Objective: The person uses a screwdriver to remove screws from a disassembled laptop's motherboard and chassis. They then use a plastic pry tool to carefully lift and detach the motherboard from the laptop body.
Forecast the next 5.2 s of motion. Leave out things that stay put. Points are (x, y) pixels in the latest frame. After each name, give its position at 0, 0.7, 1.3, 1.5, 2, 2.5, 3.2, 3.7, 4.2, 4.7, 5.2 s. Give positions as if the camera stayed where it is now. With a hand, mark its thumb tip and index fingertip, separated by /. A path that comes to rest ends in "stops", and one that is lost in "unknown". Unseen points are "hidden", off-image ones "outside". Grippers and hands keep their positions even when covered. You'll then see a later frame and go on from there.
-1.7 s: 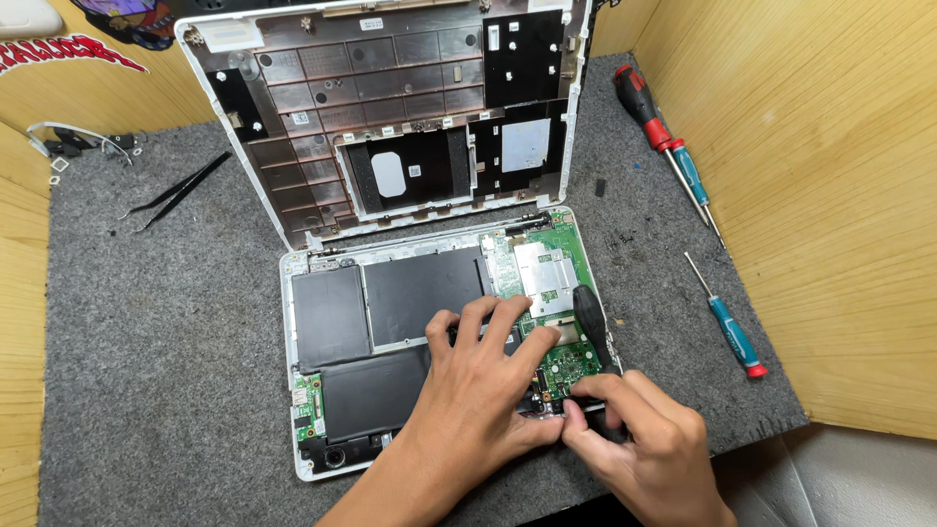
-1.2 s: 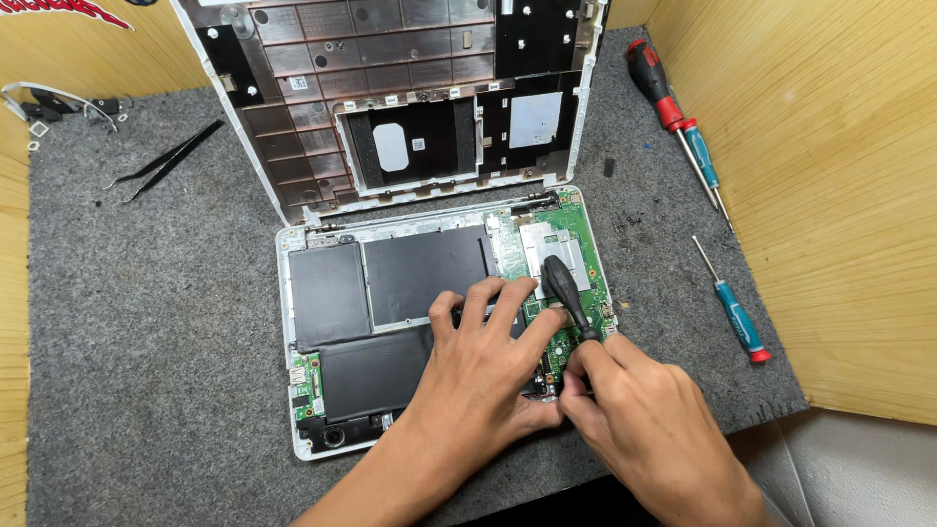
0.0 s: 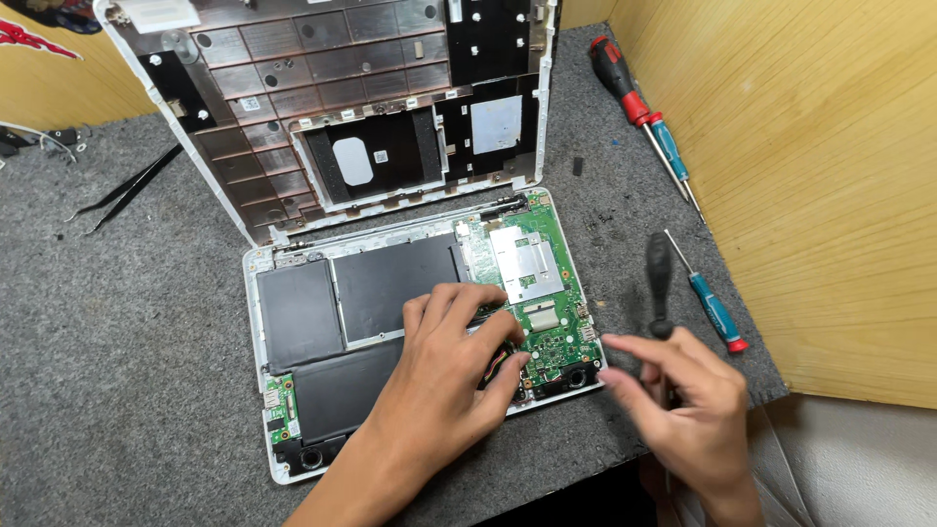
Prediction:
black-handled screwdriver: (660, 329) (616, 340) (712, 196) (673, 109) (641, 115) (584, 155) (585, 156) (571, 165) (582, 156) (570, 168) (562, 185)
green laptop motherboard: (534, 288) (534, 288) (534, 288) (534, 288) (534, 288) (534, 288) (537, 285) (536, 279) (541, 268) (533, 277) (536, 282)
left hand: (519, 359)/(515, 346) (522, 353)/(516, 338) (477, 311)/(463, 276) (477, 313)/(446, 249) (507, 303)/(456, 235) (473, 285)/(464, 243) (475, 286)/(471, 241) (478, 279)/(463, 205) (502, 282)/(450, 189) (489, 270)/(468, 208) (480, 255)/(467, 200)
right hand: (604, 372)/(610, 336) (572, 400)/(573, 350) (695, 227)/(688, 181) (643, 132)/(658, 93) (627, 130)/(636, 106) (580, 173)/(585, 146) (579, 176)/(586, 145) (570, 191)/(567, 157) (574, 173)/(576, 147) (568, 192)/(562, 161) (567, 205)/(557, 176)

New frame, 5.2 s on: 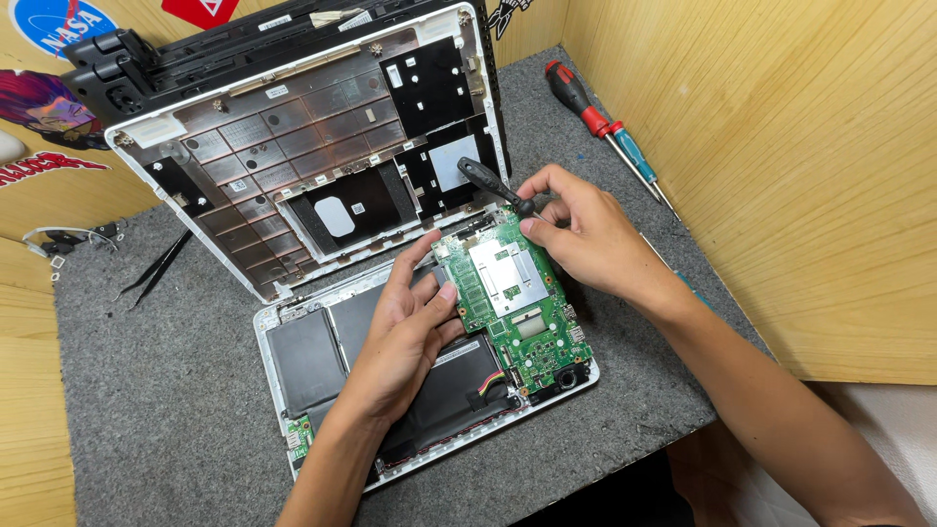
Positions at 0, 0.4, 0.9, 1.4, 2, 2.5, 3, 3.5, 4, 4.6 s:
black-handled screwdriver: (524, 208) (504, 198) (450, 213) (451, 197) (453, 200) (450, 209) (452, 211) (452, 222) (463, 210) (487, 149)
left hand: (450, 285)/(438, 235) (464, 297)/(444, 230) (459, 299)/(440, 235) (459, 299)/(440, 233) (459, 300)/(440, 236) (458, 299)/(442, 234) (458, 299)/(440, 235) (462, 305)/(444, 242) (463, 300)/(444, 236) (450, 297)/(422, 227)
right hand: (532, 226)/(519, 201) (498, 219)/(492, 198) (464, 223)/(461, 230) (469, 214)/(468, 224) (472, 221)/(472, 228) (473, 225)/(466, 232) (470, 227)/(469, 236) (470, 231)/(474, 242) (480, 232)/(477, 237) (480, 172)/(477, 163)

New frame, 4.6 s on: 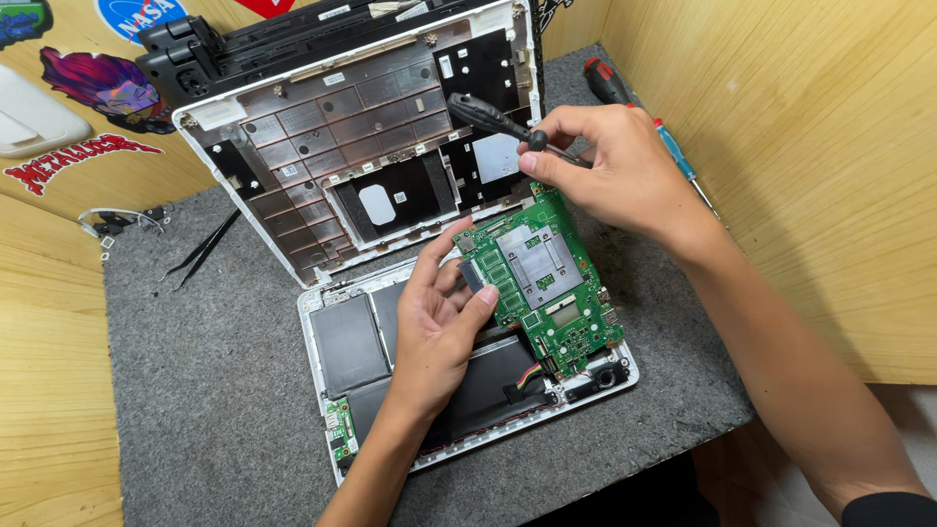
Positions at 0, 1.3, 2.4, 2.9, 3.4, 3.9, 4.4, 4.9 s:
black-handled screwdriver: (537, 141) (573, 359) (569, 362) (587, 362) (600, 353) (586, 346) stops
green laptop motherboard: (548, 284) (542, 288) (539, 292) (558, 284) (530, 282) stops
left hand: (495, 286)/(468, 216) (481, 287)/(461, 251) (477, 287)/(452, 254) (548, 278)/(541, 280) (506, 269)/(496, 256) (506, 268)/(509, 256) stops
right hand: (530, 163)/(526, 154) (576, 381)/(587, 376) (579, 378)/(580, 369) (596, 373)/(592, 371) (586, 362)/(597, 383) (587, 369)/(593, 371) stops

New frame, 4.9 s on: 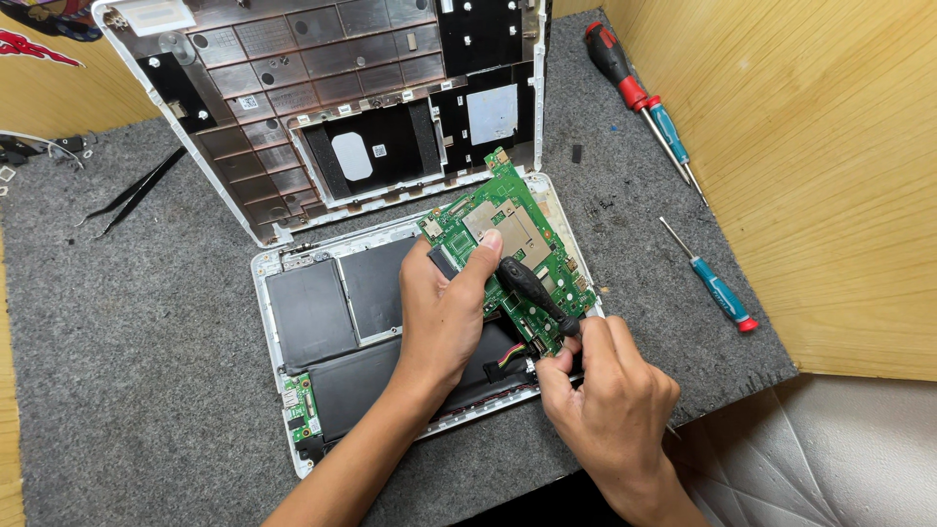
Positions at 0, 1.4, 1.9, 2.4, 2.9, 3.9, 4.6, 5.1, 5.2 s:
black-handled screwdriver: (568, 326) (569, 327) (597, 325) (596, 320) (591, 324) stops
left hand: (493, 234)/(497, 223) (494, 234)/(494, 226) (488, 223)/(490, 202) (480, 217)/(485, 203) (474, 217)/(478, 206) (472, 216)/(470, 206) stops
right hand: (575, 349)/(580, 353) (570, 353)/(577, 356) (586, 331)/(589, 319) (564, 329)/(591, 344) (567, 328)/(601, 349) stops

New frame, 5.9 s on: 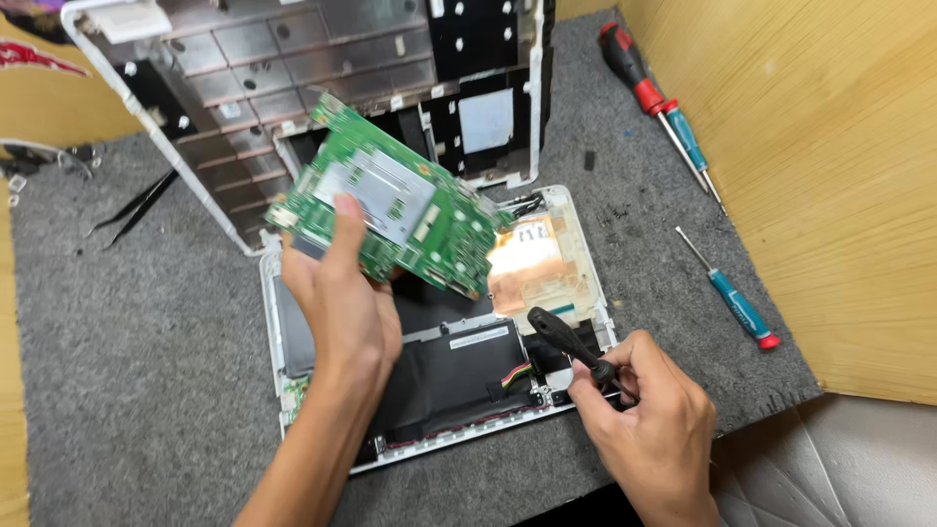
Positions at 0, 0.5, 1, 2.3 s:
black-handled screwdriver: (603, 372) (654, 317) (646, 291) (642, 288)
green laptop motherboard: (395, 205) (452, 221) (456, 222) (500, 259)
left hand: (345, 196)/(311, 195) (402, 198)/(395, 184) (409, 200)/(400, 182) (465, 242)/(463, 233)
right hand: (579, 375)/(614, 382) (648, 337)/(647, 314) (648, 311)/(658, 288) (578, 371)/(575, 373)

